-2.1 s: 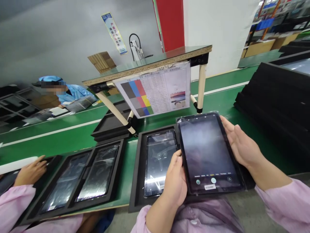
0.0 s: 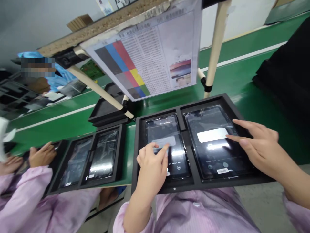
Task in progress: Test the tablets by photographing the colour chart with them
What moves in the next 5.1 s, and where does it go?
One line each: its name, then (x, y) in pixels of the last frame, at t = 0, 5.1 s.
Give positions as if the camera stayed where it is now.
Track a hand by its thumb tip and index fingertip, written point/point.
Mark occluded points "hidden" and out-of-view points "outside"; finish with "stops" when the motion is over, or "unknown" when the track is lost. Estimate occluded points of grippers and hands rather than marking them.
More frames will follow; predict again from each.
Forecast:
left hand: (150, 156)/(158, 146) (135, 184)/(149, 178)

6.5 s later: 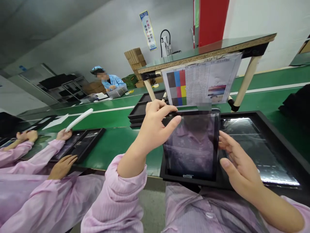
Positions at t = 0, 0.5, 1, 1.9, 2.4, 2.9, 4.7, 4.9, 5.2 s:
black tablet: (191, 145) (198, 146) (204, 135) (204, 128) (206, 128) (194, 135) (199, 157) stops
black tablet: (257, 150) (257, 150) (257, 150) (257, 150) (257, 150) (257, 150) (255, 156) (266, 151) (250, 148)
left hand: (166, 117)/(164, 113) (177, 181)/(149, 154) (181, 167)/(154, 145) (185, 161)/(154, 143) (186, 163)/(153, 142) (177, 161)/(151, 140) (214, 120)/(210, 121) (229, 110)/(223, 107) (239, 187)/(222, 136)
right hand: (208, 158)/(207, 134) (222, 157)/(217, 137) (222, 147)/(219, 126) (222, 138)/(203, 132) (222, 136)/(203, 131) (209, 147)/(220, 119) (293, 148)/(273, 141) (289, 153)/(271, 140) unknown

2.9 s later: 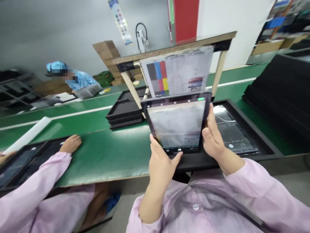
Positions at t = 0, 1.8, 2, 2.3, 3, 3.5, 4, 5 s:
black tablet: (178, 124) (184, 144) stops
black tablet: (232, 131) (226, 134) (233, 128) (222, 127) (190, 124) (191, 120) (191, 121) (245, 128)
left hand: (165, 153)/(137, 135) (193, 110)/(190, 111) (204, 98)/(199, 96) (217, 161)/(201, 119) (173, 159)/(144, 146) (177, 157)/(145, 149) (180, 158)/(144, 148) (173, 136)/(167, 123)
right hand: (192, 131)/(199, 105) (249, 123)/(237, 121) (247, 127)/(235, 120) unknown

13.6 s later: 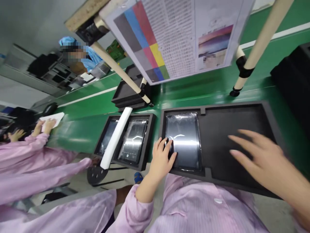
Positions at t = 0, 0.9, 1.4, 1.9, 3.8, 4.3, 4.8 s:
black tablet: (108, 137) (108, 137) (108, 137) (113, 141) (169, 140) (170, 140) (176, 137)
black tablet: (133, 141) (133, 141) (133, 141) (144, 139) (230, 140) (237, 140) (237, 140)
black foam tray: (121, 139) (121, 139) (121, 139) (125, 143) (188, 143) (181, 143) (181, 178)
left hand: (160, 153)/(159, 143) (178, 175)/(169, 143) (155, 156)/(147, 141) (161, 156)/(157, 154) (139, 148)/(143, 141) (142, 154)/(145, 144) (142, 143)/(141, 133)
right hand: (218, 148)/(218, 138) (186, 128)/(190, 122) unknown

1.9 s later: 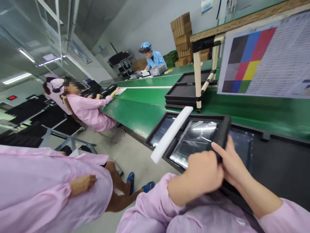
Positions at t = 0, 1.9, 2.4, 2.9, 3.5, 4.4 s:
black tablet: (162, 131) (219, 155) (221, 156) (231, 155) (289, 123) (293, 124)
black tablet: (195, 142) outside outside stops
black foam tray: (179, 137) (261, 167) (263, 163) (303, 191) stops
left hand: (209, 167)/(200, 163) (179, 148)/(183, 145) (179, 156)/(183, 148) (189, 145)/(187, 136) (228, 163)/(196, 126) (242, 167)/(196, 129)
right hand: (201, 145)/(210, 136) outside (214, 162)/(222, 151) (224, 151)/(231, 139) outside/(263, 135) outside/(265, 139)

